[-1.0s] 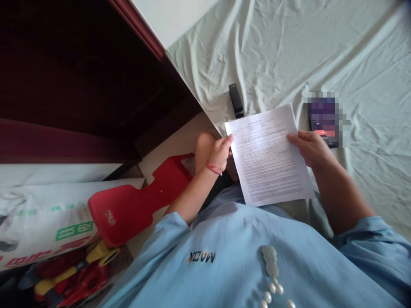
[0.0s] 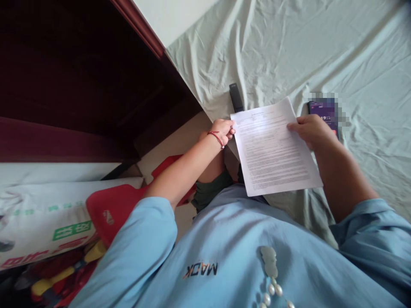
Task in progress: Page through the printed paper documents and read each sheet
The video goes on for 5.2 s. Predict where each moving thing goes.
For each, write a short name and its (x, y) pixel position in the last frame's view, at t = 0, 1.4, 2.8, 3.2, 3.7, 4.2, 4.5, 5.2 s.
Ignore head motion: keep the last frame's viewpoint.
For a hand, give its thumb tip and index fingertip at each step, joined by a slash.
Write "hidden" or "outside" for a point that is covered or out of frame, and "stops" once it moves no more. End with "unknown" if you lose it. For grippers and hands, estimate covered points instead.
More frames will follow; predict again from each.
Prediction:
stack of printed paper sheets: (275, 148) (273, 148) (261, 150) (265, 146) (266, 143) stops
left hand: (235, 123)/(232, 123) (237, 120)/(234, 123) (225, 130)/(221, 138) (237, 136)/(231, 144) (242, 155)/(236, 166) (236, 157)/(232, 166) (247, 178)/(251, 174) (233, 158)/(232, 170)
right hand: (287, 127)/(285, 130) (243, 118)/(230, 100) (283, 135)/(279, 132) (286, 135)/(287, 139) (292, 133)/(293, 137) (286, 135)/(288, 143) (288, 133)/(290, 141) (285, 133)/(288, 142)

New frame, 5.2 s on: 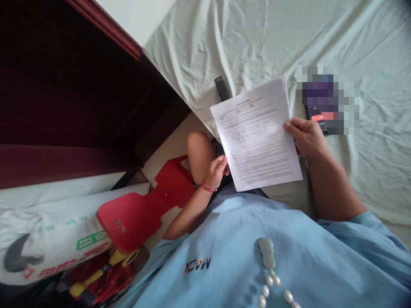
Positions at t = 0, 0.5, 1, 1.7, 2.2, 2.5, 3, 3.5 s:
left hand: (227, 157)/(228, 168) (229, 157)/(226, 166) (231, 152)/(231, 163) (230, 153)/(236, 157) (232, 153)/(238, 155) (231, 153)/(235, 159) (232, 152)/(231, 164) (233, 152)/(233, 165)
right hand: (278, 123)/(283, 132) (279, 124)/(285, 132) (279, 124)/(284, 132) (279, 124)/(283, 132) (279, 124)/(283, 134) (279, 124)/(282, 134) (279, 127)/(283, 135) (282, 137)/(288, 138)

